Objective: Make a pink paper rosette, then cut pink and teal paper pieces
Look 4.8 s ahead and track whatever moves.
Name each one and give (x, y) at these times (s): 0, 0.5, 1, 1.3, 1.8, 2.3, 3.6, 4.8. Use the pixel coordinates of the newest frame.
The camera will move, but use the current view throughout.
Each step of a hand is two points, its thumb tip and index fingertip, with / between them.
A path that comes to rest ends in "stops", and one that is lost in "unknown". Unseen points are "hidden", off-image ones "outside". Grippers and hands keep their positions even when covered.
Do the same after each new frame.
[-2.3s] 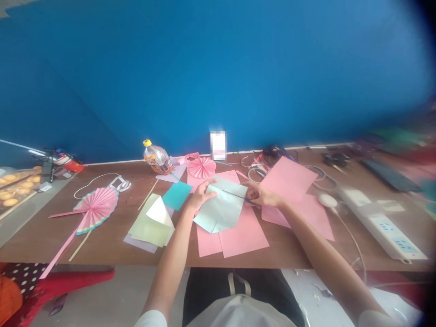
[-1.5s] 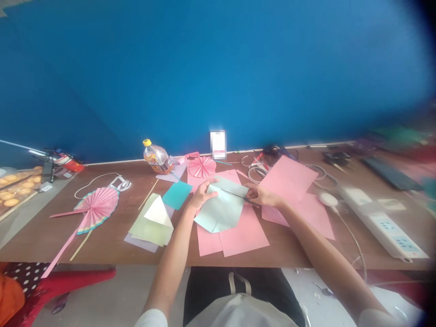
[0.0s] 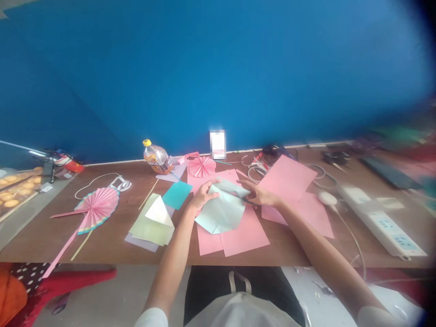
light teal paper sheet: (221, 209) (222, 208) (222, 208) (222, 208) (221, 206) (223, 207) (226, 212) (229, 215)
left hand: (220, 195)/(220, 179) (220, 195)/(220, 179) (220, 194)/(220, 179) (220, 195)/(220, 179) (218, 192)/(216, 176) (219, 194)/(219, 177) (225, 198)/(225, 181) (229, 200)/(228, 183)

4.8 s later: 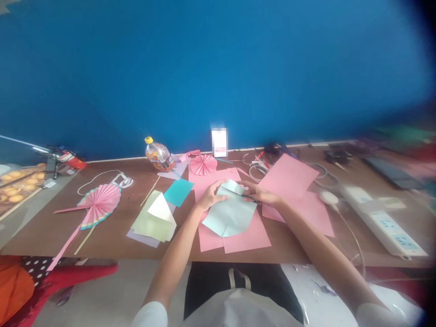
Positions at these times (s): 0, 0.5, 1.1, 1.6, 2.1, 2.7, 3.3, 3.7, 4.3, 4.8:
scissors: (243, 195) (243, 195) (243, 195) (242, 195) (242, 195) (254, 183) (251, 179) (249, 177) (244, 183) (242, 181)
light teal paper sheet: (230, 213) (230, 212) (229, 212) (229, 212) (229, 212) (214, 206) (161, 195) stops
light teal paper strip: hidden hidden hidden hidden hidden (220, 178) (156, 174) (206, 170) (221, 178) (227, 177)
left hand: (230, 198)/(229, 180) (229, 198)/(229, 180) (229, 198)/(228, 180) (229, 198)/(228, 180) (230, 199)/(229, 180) (214, 190)/(209, 170) (157, 176)/(152, 167) (205, 162)/(192, 150) (224, 170)/(221, 170) (232, 177)/(228, 169)
right hand: (243, 200)/(235, 184) (244, 199)/(235, 184) (244, 199)/(236, 183) (243, 199)/(237, 179) (244, 199)/(236, 180) (252, 184)/(247, 172) (253, 181)/(251, 179) (249, 181)/(249, 176) (241, 184)/(241, 180) (238, 185)/(240, 178)

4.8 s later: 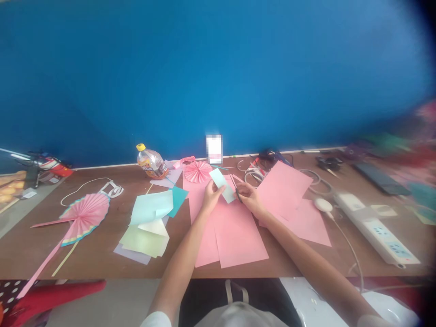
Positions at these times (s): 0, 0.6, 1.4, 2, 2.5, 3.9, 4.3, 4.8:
light teal paper strip: (222, 185) (212, 178) (209, 178) (210, 178) (210, 179) (211, 179) (211, 179) (215, 181)
left hand: (228, 185)/(223, 177) (217, 181)/(214, 177) (214, 180)/(211, 177) (215, 180)/(212, 177) (215, 180)/(212, 177) (213, 178)/(212, 177) (215, 178)/(212, 178) (218, 180)/(215, 179)
right hand: (234, 194)/(236, 187) (237, 194)/(237, 189) (235, 201)/(232, 196) stops

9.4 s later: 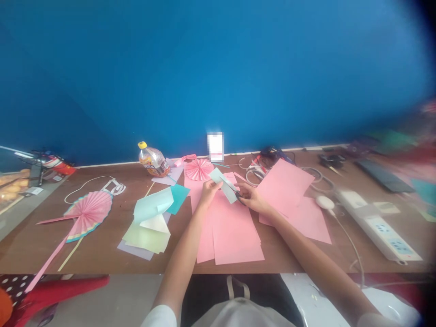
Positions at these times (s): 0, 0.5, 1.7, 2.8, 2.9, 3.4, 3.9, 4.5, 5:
light teal paper strip: (224, 184) (224, 185) (225, 186) (225, 186) (224, 186) (228, 192) stops

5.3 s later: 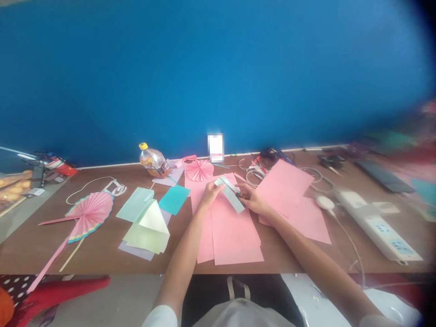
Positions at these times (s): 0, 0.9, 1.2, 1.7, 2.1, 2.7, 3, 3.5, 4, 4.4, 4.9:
light teal paper strip: (231, 193) (230, 195) (230, 196) (228, 189) (228, 189) (223, 178) (218, 177) (216, 178) (224, 181) (220, 178) (218, 177)
left hand: (225, 185)/(226, 184) (225, 185)/(227, 186) (226, 185)/(227, 187) (223, 181)/(223, 183) (222, 181)/(223, 183) (226, 185)/(226, 187) (220, 180)/(220, 182) (217, 179)/(217, 178) (217, 178)/(217, 178) (220, 179)/(220, 182) (222, 180)/(221, 182)
right hand: (237, 198)/(235, 187) (237, 198)/(235, 187) (237, 197)/(235, 187) (237, 196)/(238, 182) (238, 195)/(238, 183) (241, 192)/(239, 184) (245, 195)/(241, 188) (246, 195)/(241, 187) (243, 196)/(238, 190) (241, 198)/(237, 192) (240, 199)/(236, 194)

